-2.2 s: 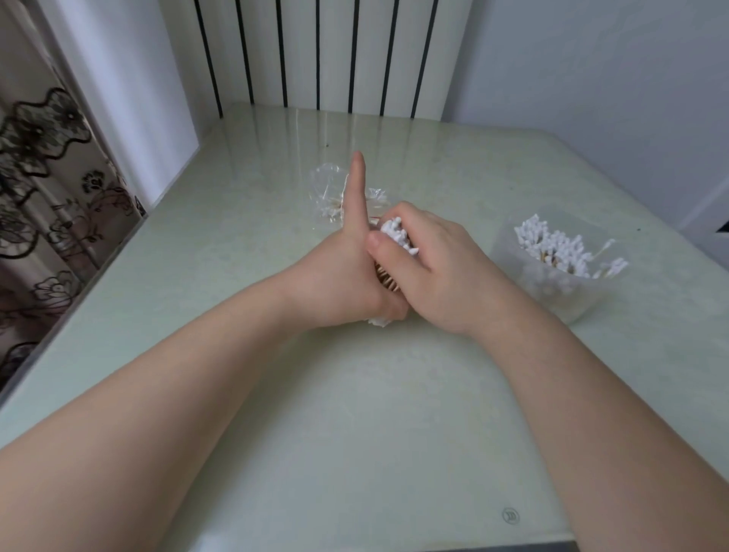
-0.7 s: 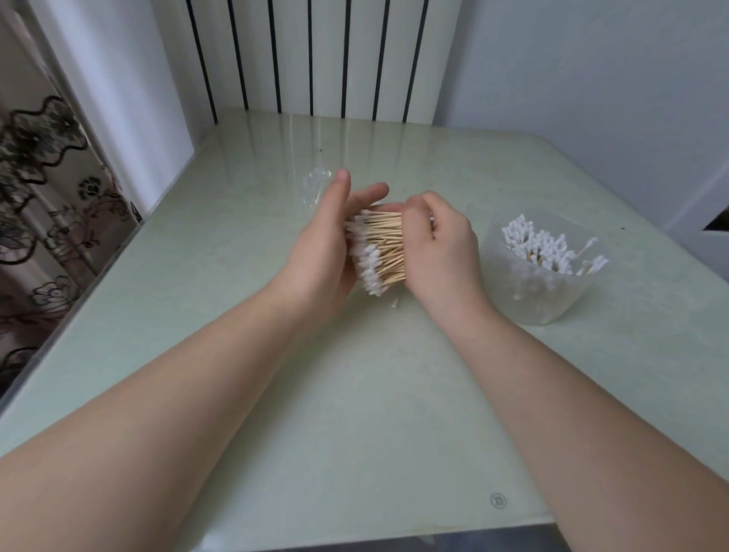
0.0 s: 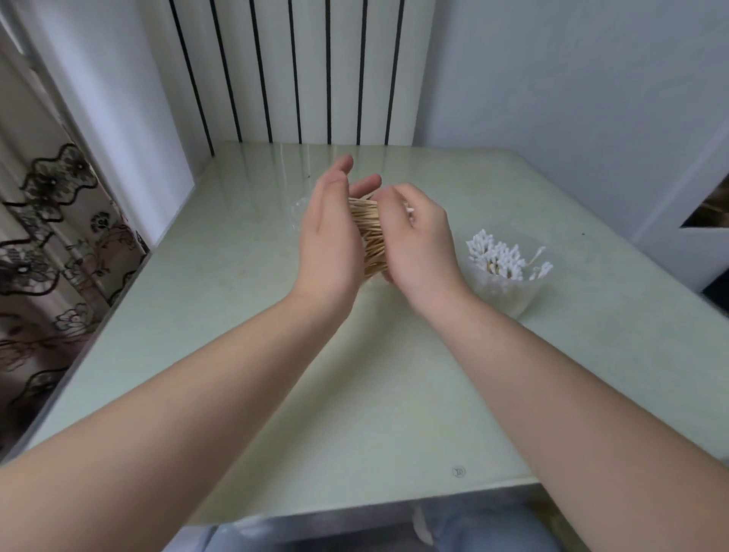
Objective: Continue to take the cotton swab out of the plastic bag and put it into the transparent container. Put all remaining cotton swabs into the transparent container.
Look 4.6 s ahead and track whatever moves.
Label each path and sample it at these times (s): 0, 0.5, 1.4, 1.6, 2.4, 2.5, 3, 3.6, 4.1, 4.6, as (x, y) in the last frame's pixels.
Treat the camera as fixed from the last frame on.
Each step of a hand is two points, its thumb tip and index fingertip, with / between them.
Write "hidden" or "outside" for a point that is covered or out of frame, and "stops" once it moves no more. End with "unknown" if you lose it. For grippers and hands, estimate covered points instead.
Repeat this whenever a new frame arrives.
large bundle of cotton swabs: (369, 236) (512, 207) (558, 243) (557, 254) (524, 249) (522, 249) (499, 246) (479, 249) hidden hidden
transparent plastic container: (506, 273) (506, 273) (506, 262) (512, 264) (499, 268) (496, 268) (486, 267) (480, 273) (477, 273) (466, 274)
left hand: (338, 175)/(350, 154) (425, 192)/(429, 174) (528, 295)/(482, 175) (535, 296)/(509, 189) (515, 301)/(485, 196) (512, 302)/(482, 197) (505, 304)/(466, 201) (501, 306)/(457, 206) (494, 307)/(447, 211) (491, 305)/(442, 210)
right hand: (381, 189)/(362, 203) (549, 150)/(543, 191) (585, 219)/(578, 232) (586, 231)/(580, 244) (545, 193)/(544, 223) (548, 193)/(542, 223) (517, 190)/(511, 220) (483, 193)/(488, 217) (455, 226)/(459, 196) (452, 256)/(449, 207)

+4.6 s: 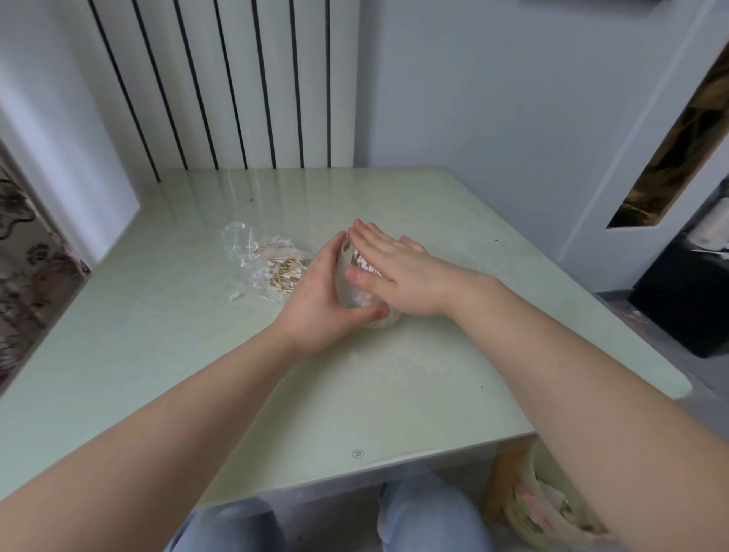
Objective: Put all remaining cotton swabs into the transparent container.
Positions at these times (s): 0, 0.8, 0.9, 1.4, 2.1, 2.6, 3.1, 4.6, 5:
clear plastic bag: (268, 263) (268, 263) (268, 263) (268, 263) (264, 261) (257, 264) (256, 270) (231, 267) (231, 267)
small bundle of cotton swabs: hidden hidden hidden hidden hidden hidden hidden (197, 242) (242, 252)
left hand: (388, 308)/(345, 229) (375, 314)/(327, 241) (373, 310)/(327, 242) (294, 272)/(301, 249) (240, 278)/(255, 257) (235, 273)/(250, 256) (223, 260)/(240, 229) (208, 236)/(225, 229) (259, 238)/(275, 262)
right hand: (348, 268)/(352, 226) (347, 298)/(351, 269) (349, 297)/(355, 270) (332, 274)/(336, 252) (283, 284)/(275, 268) (282, 275)/(283, 279) (284, 254)/(288, 255) (275, 254)/(267, 271) (263, 253)/(261, 275)

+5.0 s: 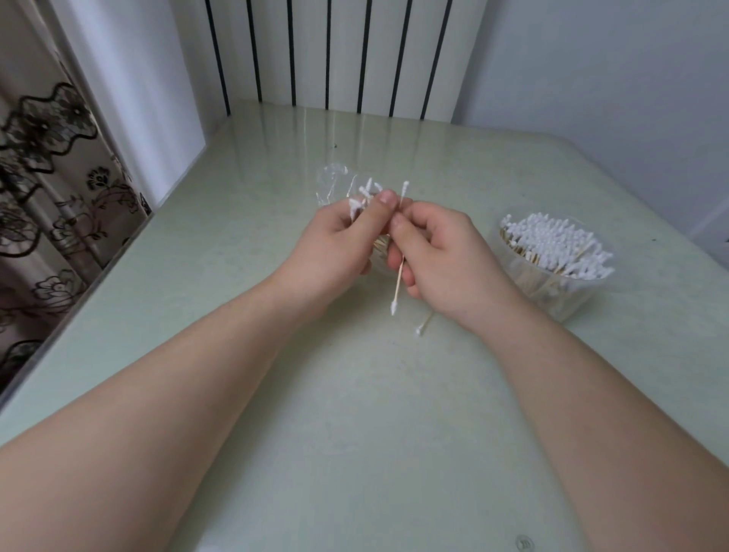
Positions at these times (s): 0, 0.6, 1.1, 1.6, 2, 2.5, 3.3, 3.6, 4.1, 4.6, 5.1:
clear plastic bag: (351, 199) (351, 199) (351, 199) (351, 199) (351, 199) (351, 199) (351, 199) (351, 199) (351, 199) (376, 228) (380, 228)
small bundle of cotton swabs: (362, 208) (303, 190) (323, 188) (343, 200) (338, 199) (371, 233) (382, 243) (383, 248) (380, 255) (329, 208) (333, 200)
single cotton swab: (426, 322) (426, 322) (426, 322) (426, 322) (410, 312) (406, 239) hidden hidden hidden hidden hidden
left hand: (387, 192)/(407, 230) (315, 176)/(338, 185) (342, 163)/(359, 210) (363, 181)/(374, 215) (359, 203)/(367, 205) (387, 222)/(409, 235) (400, 242)/(400, 250) (405, 242)/(418, 251) (405, 248)/(408, 262) (336, 206)/(353, 210) (339, 202)/(359, 200)
right hand: (389, 214)/(386, 246) (376, 256)/(378, 275) (409, 254)/(383, 229) (417, 263)/(395, 268) (415, 307)/(413, 311) (414, 215)/(413, 197) (366, 291)/(378, 186) (375, 303)/(382, 179) (377, 296)/(361, 206) (407, 255)/(385, 225) (389, 257)/(399, 268)

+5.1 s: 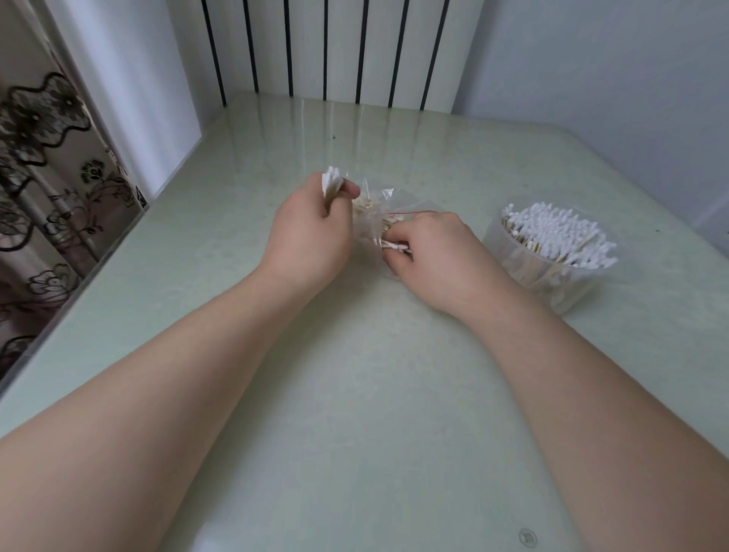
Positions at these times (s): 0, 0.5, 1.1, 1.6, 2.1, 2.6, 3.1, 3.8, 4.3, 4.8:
small bundle of cotton swabs: (331, 191) (354, 206) (338, 194) (333, 190) (319, 184) (307, 186) (329, 193) (325, 198) (310, 187) (301, 184)
left hand: (337, 192)/(358, 191) (359, 209)/(377, 216) (361, 185)/(377, 194) (361, 168)/(378, 183) (355, 158)/(364, 184) (319, 165)/(339, 181) (352, 179)/(361, 201) (357, 184)/(354, 204) (334, 162)/(354, 186) (320, 158)/(339, 180)
right hand: (389, 249)/(399, 260) (410, 216)/(411, 226) (416, 200)/(404, 213) (379, 233)/(373, 251) (397, 210)/(382, 221) (405, 233)/(400, 229) (379, 240)/(390, 243) (410, 194)/(409, 216) (385, 211)/(382, 229) (406, 229)/(389, 238)

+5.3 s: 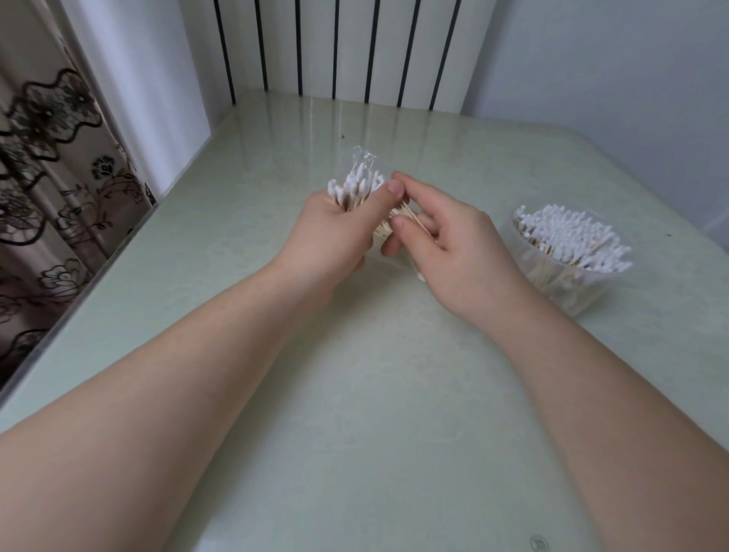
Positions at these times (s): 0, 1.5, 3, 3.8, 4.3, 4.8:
small bundle of cotton swabs: (355, 196) (348, 195) (332, 198) (329, 195) (294, 182) (342, 191)
left hand: (397, 183)/(391, 204) (375, 186)/(375, 210) (352, 192)/(365, 210) (362, 168)/(382, 190) (317, 159)/(334, 177) (384, 162)/(387, 199)
right hand: (398, 214)/(388, 171) (392, 240)/(405, 232) (407, 224)/(407, 237) (393, 234)/(387, 242) (403, 233)/(395, 230) (401, 219)/(390, 211)

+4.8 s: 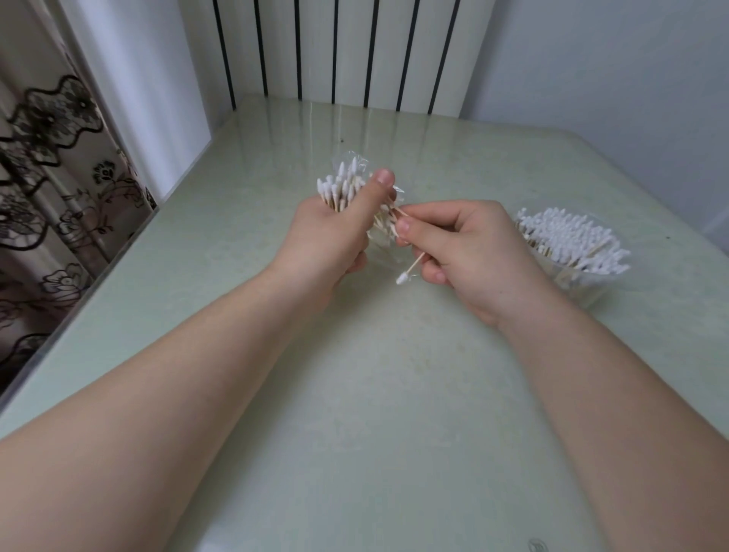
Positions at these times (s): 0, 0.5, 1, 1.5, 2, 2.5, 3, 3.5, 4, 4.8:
clear plastic bag: (380, 219) (380, 219) (380, 219) (380, 219) (380, 219) (380, 219) (380, 219) (395, 219) (387, 223) (395, 228)
small bundle of cotton swabs: (341, 196) (288, 182) (308, 182) (362, 211) (362, 210) (358, 217) (322, 197) (341, 206) (341, 205) (354, 204)
left hand: (383, 167)/(385, 203) (309, 154)/(327, 178) (341, 154)/(353, 185) (418, 204)/(412, 228) (399, 217)/(410, 225) (392, 188)/(408, 216) (352, 159)/(354, 203) (375, 221)/(351, 225) (367, 220)/(354, 227) (371, 198)/(367, 224)
right hand: (400, 223)/(389, 215) (401, 239)/(391, 227) (393, 240)/(384, 225) (418, 198)/(420, 190) (454, 190)/(449, 147) (421, 194)/(425, 185) (403, 247)/(383, 237) (397, 257)/(401, 233) (396, 240)/(406, 236) (404, 230)/(396, 234)

